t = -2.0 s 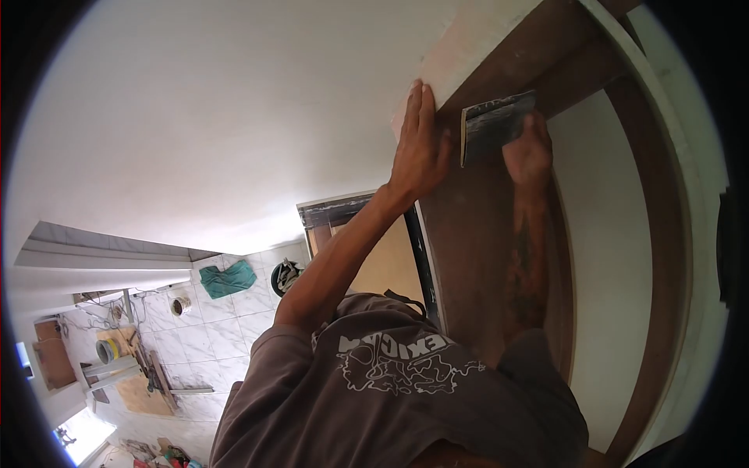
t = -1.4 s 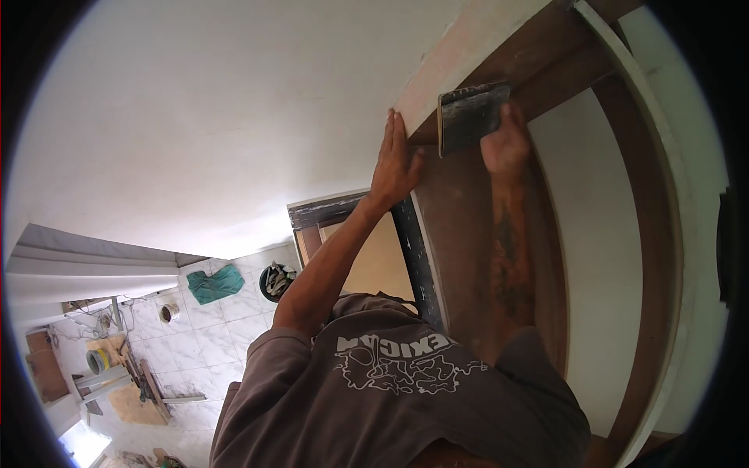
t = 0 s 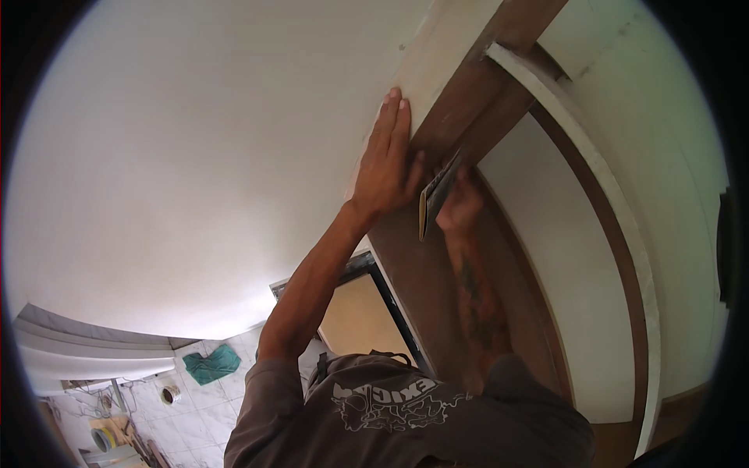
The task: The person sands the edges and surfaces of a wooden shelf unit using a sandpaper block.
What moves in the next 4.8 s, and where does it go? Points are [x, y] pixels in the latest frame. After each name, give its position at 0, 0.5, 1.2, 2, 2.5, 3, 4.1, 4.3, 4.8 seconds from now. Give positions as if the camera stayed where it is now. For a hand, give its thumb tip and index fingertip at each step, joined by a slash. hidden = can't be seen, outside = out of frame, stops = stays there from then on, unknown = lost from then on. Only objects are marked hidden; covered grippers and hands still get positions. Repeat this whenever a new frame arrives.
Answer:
dark sandpaper block: [438, 194] [436, 198] [431, 199] [431, 198] [430, 196] [437, 195] [425, 204] [427, 222] [390, 249]
left hand: [419, 151]/[406, 99] [462, 86]/[452, 22] [400, 178]/[388, 131] [371, 231]/[351, 203] [377, 235]/[356, 206] [370, 232]/[348, 205] [373, 243]/[353, 217] [375, 247]/[358, 218] [360, 253]/[351, 231]
right hand: [462, 176]/[455, 157] [462, 176]/[450, 161] [460, 179]/[454, 167] [457, 180]/[450, 167] [459, 181]/[451, 167] [461, 179]/[452, 162] [456, 179]/[447, 166] [452, 201]/[445, 189] [417, 230]/[412, 229]

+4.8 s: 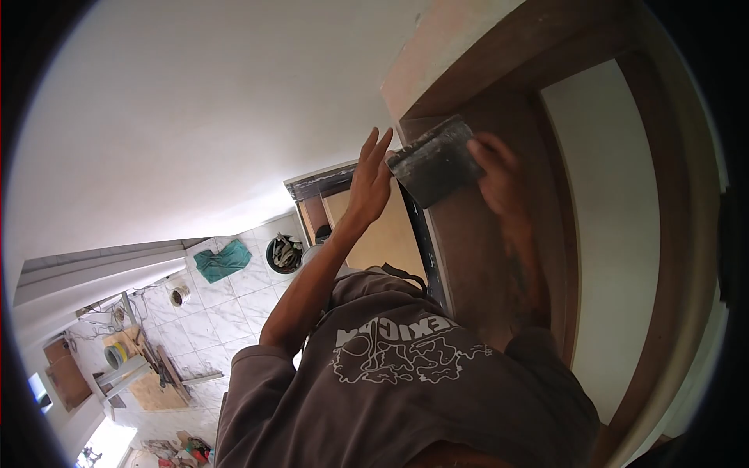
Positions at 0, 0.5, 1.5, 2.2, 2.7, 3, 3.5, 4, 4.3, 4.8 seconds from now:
dark sandpaper block: [434, 161] [358, 146] [410, 128] [400, 129] [421, 120] [423, 111] [416, 122] [409, 132] [405, 128] [420, 120]
left hand: [395, 158]/[385, 130] [370, 160]/[360, 133] [417, 147]/[399, 108] [416, 138]/[394, 108] [431, 132]/[405, 97] [436, 124]/[409, 87] [417, 142]/[402, 97] [413, 150]/[398, 105] [407, 149]/[397, 104] [413, 147]/[402, 99]
right hand: [472, 145]/[465, 142] [494, 104]/[496, 96] [494, 59]/[506, 61] [497, 57]/[511, 60] [492, 58]/[511, 56] [482, 61]/[500, 63] [493, 61]/[509, 63] [497, 59]/[509, 61] [488, 60]/[502, 64] [488, 63]/[503, 67]

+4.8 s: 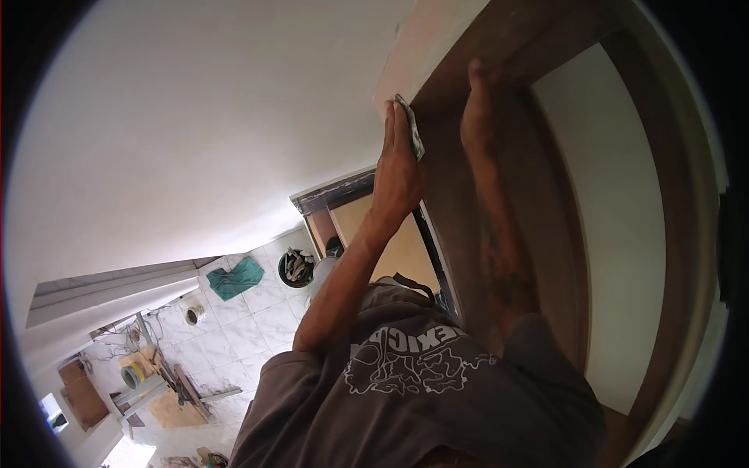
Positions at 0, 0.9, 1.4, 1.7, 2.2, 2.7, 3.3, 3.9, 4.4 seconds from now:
dark sandpaper block: [412, 126] [400, 138] [408, 130] [410, 130] [406, 136] [404, 136] hidden hidden [378, 129]
left hand: [408, 154]/[393, 108] [407, 163]/[390, 115] [410, 154]/[392, 109] [410, 150]/[389, 107] [410, 158]/[392, 111] [398, 161]/[390, 116] [384, 181]/[387, 119] [378, 183]/[381, 121] [375, 159]/[362, 114]

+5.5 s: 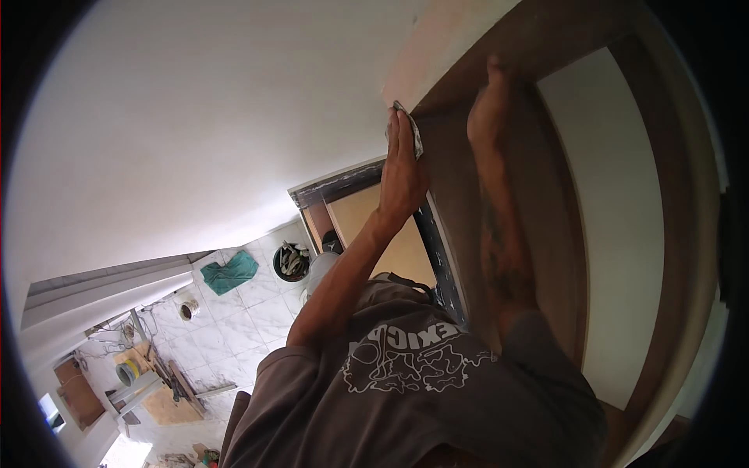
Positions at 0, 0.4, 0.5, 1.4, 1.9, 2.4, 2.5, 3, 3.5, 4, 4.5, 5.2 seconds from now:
dark sandpaper block: [412, 130] [401, 120] [405, 126] [401, 119] [407, 126] [406, 125] [401, 117] [407, 123] [413, 135] [403, 130] [409, 127] [406, 120]

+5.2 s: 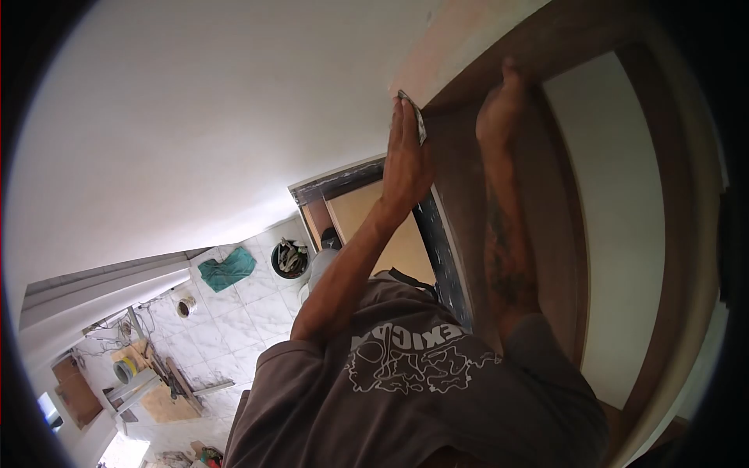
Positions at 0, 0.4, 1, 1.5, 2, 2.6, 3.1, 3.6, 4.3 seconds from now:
dark sandpaper block: [417, 118] [423, 124] [401, 153] hidden hidden [422, 80] [433, 100] [431, 102] [447, 73]
left hand: [425, 140]/[408, 96] [428, 150]/[411, 103] [388, 163]/[387, 107] [402, 174]/[396, 114] [399, 149]/[394, 89] [414, 109]/[389, 60] [450, 126]/[435, 66] [445, 132]/[436, 65] [464, 112]/[452, 28]
right hand: [510, 63]/[506, 53] [507, 64]/[505, 56] [509, 62]/[507, 52] [511, 63]/[509, 57] [510, 62]/[513, 58] [502, 59]/[514, 61] [502, 61]/[518, 52] [486, 67]/[507, 64] [496, 75]/[511, 62]

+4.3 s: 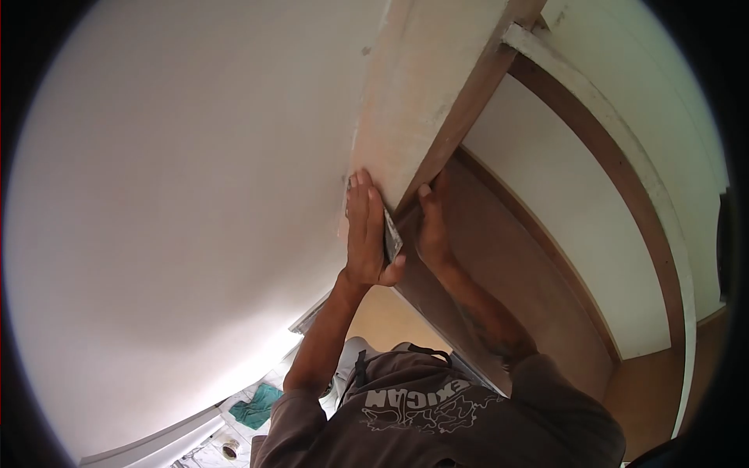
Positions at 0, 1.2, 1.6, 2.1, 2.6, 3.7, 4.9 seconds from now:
dark sandpaper block: [383, 225] [491, 150] [414, 222] [445, 190] [480, 139] [460, 170] [401, 243]
left hand: [409, 251]/[370, 177] [514, 205]/[526, 94] [440, 257]/[423, 164] [461, 238]/[471, 143] [501, 207]/[519, 92] [484, 221]/[500, 122] [422, 253]/[381, 205]
right hand: [421, 189]/[429, 159] [461, 197]/[452, 167] [447, 197]/[449, 164] [451, 196]/[448, 168] [465, 204]/[449, 170] [449, 200]/[443, 172] [445, 190]/[445, 159]

